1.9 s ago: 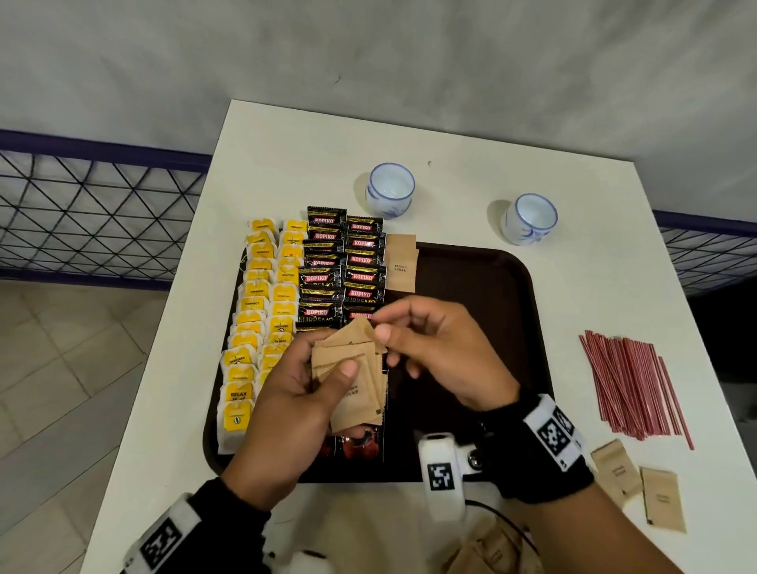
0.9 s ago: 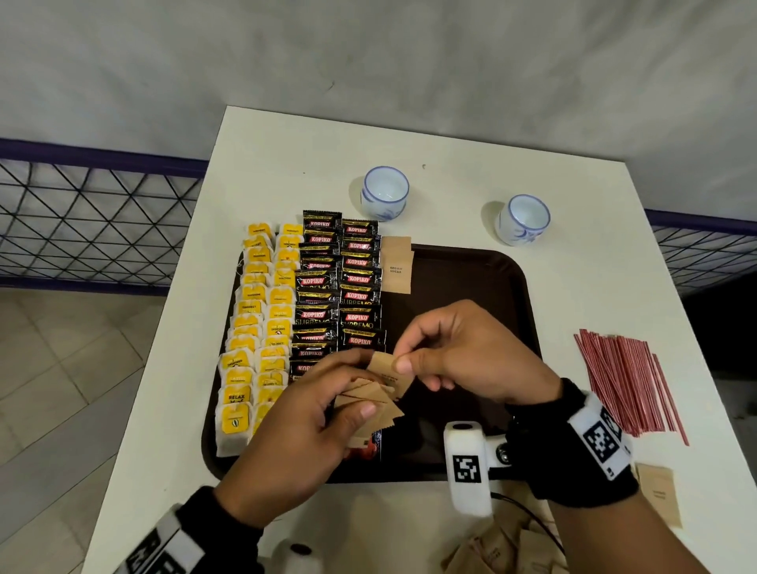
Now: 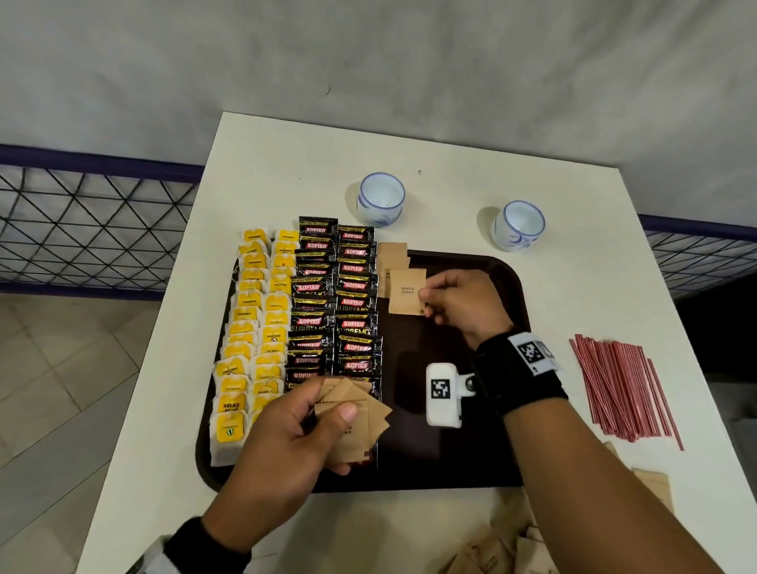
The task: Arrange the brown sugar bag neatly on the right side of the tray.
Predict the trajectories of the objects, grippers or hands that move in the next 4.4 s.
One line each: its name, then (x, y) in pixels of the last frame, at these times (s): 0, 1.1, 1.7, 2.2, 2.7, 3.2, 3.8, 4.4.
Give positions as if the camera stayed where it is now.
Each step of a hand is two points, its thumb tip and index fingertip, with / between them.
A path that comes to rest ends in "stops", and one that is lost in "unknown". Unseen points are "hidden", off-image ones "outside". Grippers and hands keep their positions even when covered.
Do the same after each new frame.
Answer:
bunch of brown sugar packets: (351, 419) (350, 423) (349, 401) (339, 399) (341, 393) (333, 409) stops
brown sugar packet: (407, 291) (393, 281) (392, 283) (392, 283) (392, 283) (392, 283) hidden hidden
brown sugar packet: hidden hidden hidden (366, 392) (395, 367) (407, 298) (395, 293) (394, 292)
left hand: (347, 409)/(362, 394) (345, 415)/(359, 398) (340, 408)/(352, 375) (361, 401)/(354, 374) (341, 394)/(345, 369) (331, 406)/(333, 382) (330, 414)/(334, 388) (331, 412)/(333, 385)
right hand: (424, 297)/(424, 293) (409, 285)/(410, 283) (403, 309)/(401, 304) (377, 392)/(371, 379) (404, 370)/(404, 356) (423, 294)/(426, 289) (416, 289)/(409, 291) (417, 285)/(411, 288)

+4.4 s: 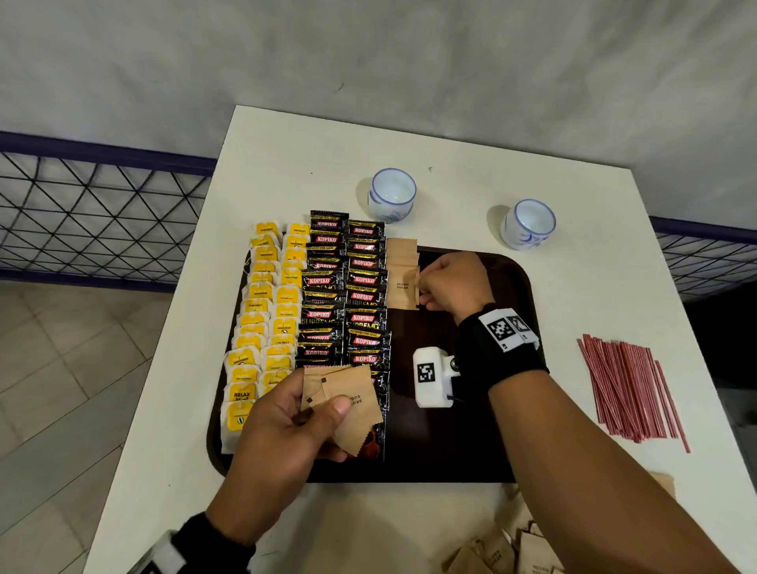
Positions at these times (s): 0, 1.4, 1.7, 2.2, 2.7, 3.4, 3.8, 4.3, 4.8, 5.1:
bunch of brown sugar packets: (343, 405) (337, 384) (343, 386) (330, 389) (330, 399) (332, 399) (332, 399) (336, 394) (343, 391) (339, 387)
brown sugar packet: hidden (382, 376) (377, 384) (426, 323) (402, 305) (401, 297) stops
left hand: (340, 404)/(343, 377) (348, 397)/(349, 364) (352, 403)/(360, 371) (333, 394)/(333, 368) (334, 408)/(334, 377) (336, 408)/(337, 378) (339, 409)/(337, 378) (342, 401)/(341, 373) (361, 403)/(361, 375) (350, 396)/(355, 371)
right hand: (426, 281)/(420, 284) (381, 396)/(383, 373) (394, 396)/(379, 355) (438, 329)/(442, 323) (418, 312)/(417, 309) (423, 301)/(417, 298) (422, 304)/(417, 298) (406, 302)/(411, 306) (382, 386)/(379, 367) (403, 369)/(402, 359)

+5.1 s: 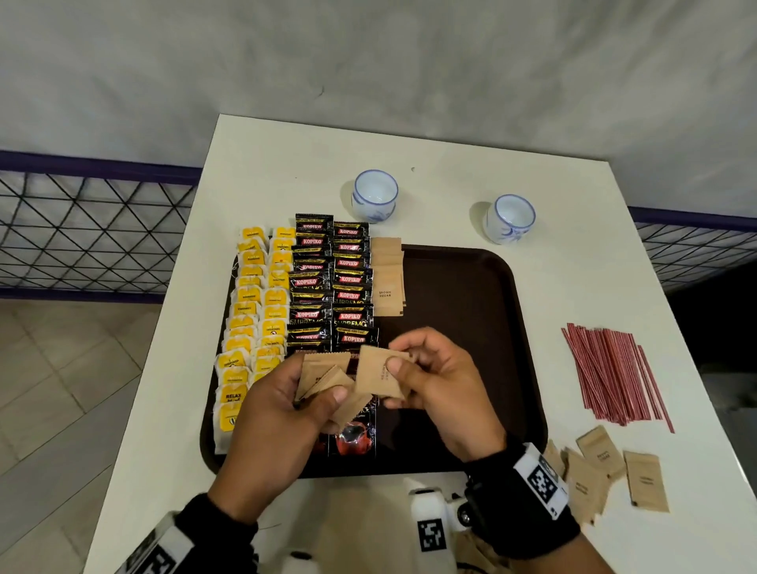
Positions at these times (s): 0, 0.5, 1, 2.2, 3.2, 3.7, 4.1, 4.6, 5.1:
bunch of brown sugar packets: (328, 383) (319, 369) (312, 388) (318, 395) (321, 384) hidden hidden hidden hidden
brown sugar packet: (383, 372) (365, 386) (406, 306) (389, 301) stops
brown sugar packet: hidden hidden hidden hidden (356, 402) (385, 376) (417, 385) (379, 372) (397, 317)
brown sugar packet: hidden hidden hidden hidden hidden (325, 385) (341, 393) (362, 397) (345, 416)
left hand: (339, 391)/(343, 366) (337, 383)/(337, 355) (317, 393)/(318, 368) (321, 403)/(324, 378) (336, 396)/(337, 371) (335, 393)/(342, 367) (344, 404)/(361, 386) (357, 407)/(377, 392) (333, 421)/(354, 408)
right hand: (390, 363)/(388, 353) (383, 384)/(382, 380) (424, 310)/(425, 309) (408, 307)/(406, 304) (375, 382)/(372, 373) (388, 387)/(398, 382) (430, 368)/(428, 365) (397, 385)/(397, 382) (416, 317)/(416, 316)

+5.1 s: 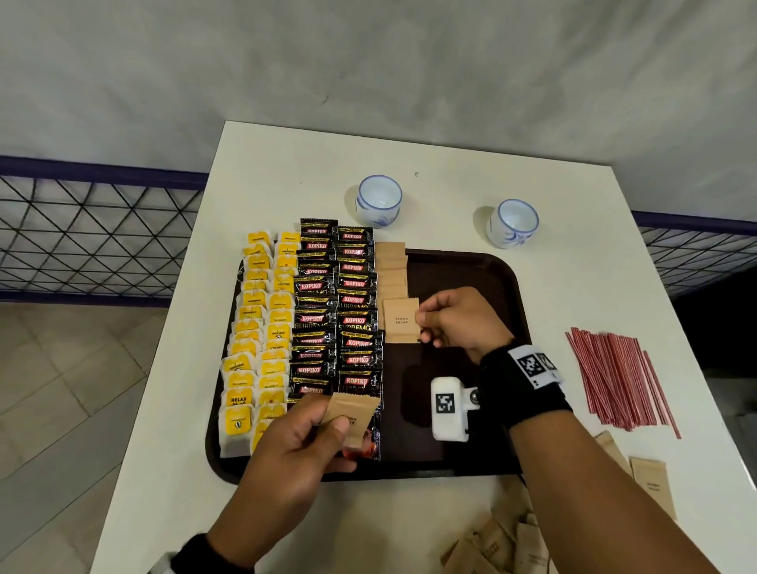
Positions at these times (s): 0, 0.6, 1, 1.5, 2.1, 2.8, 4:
brown sugar packet: (350, 420) (349, 424) (352, 423) (350, 417) (361, 403) (402, 343) (398, 350)
left hand: (338, 425)/(359, 412) (338, 428)/(357, 416) (339, 430)/(359, 417) (339, 422)/(357, 411) (356, 409)/(362, 397) (362, 428)/(365, 420) (370, 336)/(376, 332)
right hand: (420, 321)/(420, 320) (413, 321)/(412, 318) (414, 320)/(412, 317) (412, 320)/(412, 318) (384, 408)/(385, 401) (419, 344)/(420, 344) (423, 349)/(413, 350)

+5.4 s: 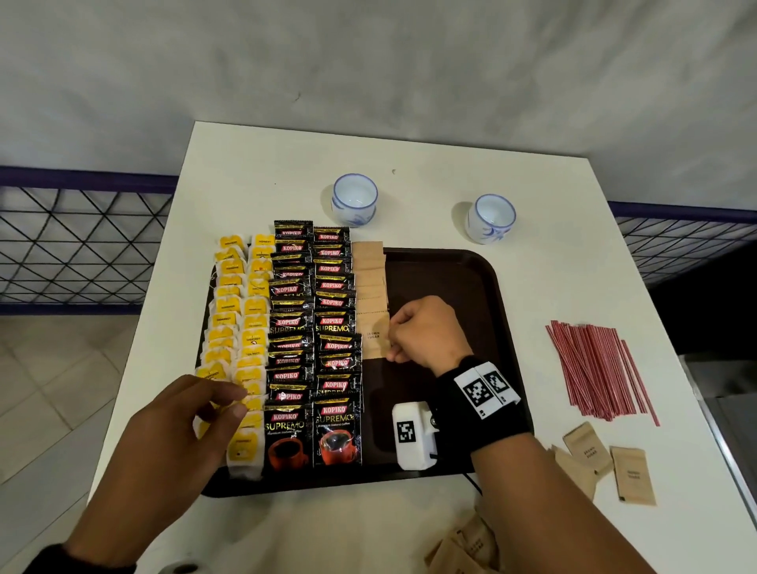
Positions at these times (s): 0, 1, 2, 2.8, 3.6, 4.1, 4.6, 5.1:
bunch of brown sugar packets: hidden hidden (525, 555) outside (351, 460) (310, 418) (309, 402) (299, 388)
brown sugar packet: hidden hidden hidden hidden hidden (331, 437) (333, 414) (315, 391)
left hand: (241, 412)/(246, 406) (268, 453)/(277, 447) outside outside (360, 476)/(367, 422) (325, 431)/(318, 386) (322, 421)/(319, 379) (307, 396)/(301, 366)
right hand: (398, 334)/(389, 336) (453, 362)/(454, 370) outside/(532, 506) outside/(559, 565) (375, 472)/(350, 431) (357, 407)/(358, 411) (358, 406)/(363, 401) (347, 398)/(348, 385)

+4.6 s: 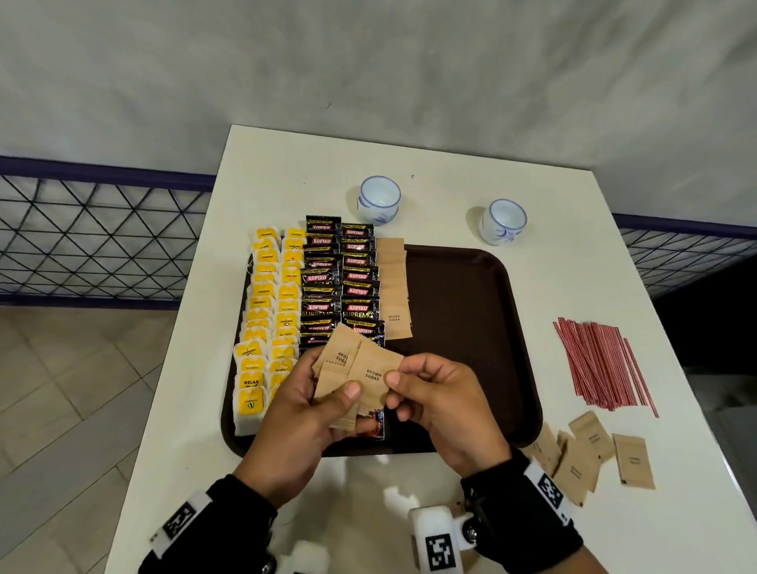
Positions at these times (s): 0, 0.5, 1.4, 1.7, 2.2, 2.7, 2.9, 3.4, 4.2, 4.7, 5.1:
bunch of brown sugar packets: (343, 374) (332, 362) (310, 370) (310, 385) (313, 387) (320, 383) (331, 375) (334, 373) (317, 378) (318, 383) (322, 383)
brown sugar packet: (374, 375) (358, 355) (417, 331) (401, 327) (397, 327) (398, 327) (398, 318) (398, 318) (398, 318) hidden hidden
brown sugar packet: hidden hidden hidden hidden hidden hidden hidden (361, 374) (408, 343) (400, 342) (397, 342)
left hand: (355, 390)/(351, 355) (341, 370)/(334, 343) (310, 376)/(312, 346) (309, 393)/(310, 361) (313, 396)/(313, 364) (318, 391)/(319, 361) (331, 381)/(331, 354) (335, 375)/(339, 351) (316, 383)/(322, 357) (317, 389)/(322, 365) (319, 389)/(325, 366)
right hand: (387, 379)/(391, 375) (379, 370)/(378, 360) (434, 335)/(434, 332) (417, 329)/(418, 328) (417, 329)/(410, 327) (419, 323)/(414, 322) (381, 343)/(384, 343) (371, 371)/(377, 367) (425, 338)/(425, 338) (418, 338)/(413, 337) (416, 335)/(411, 335)

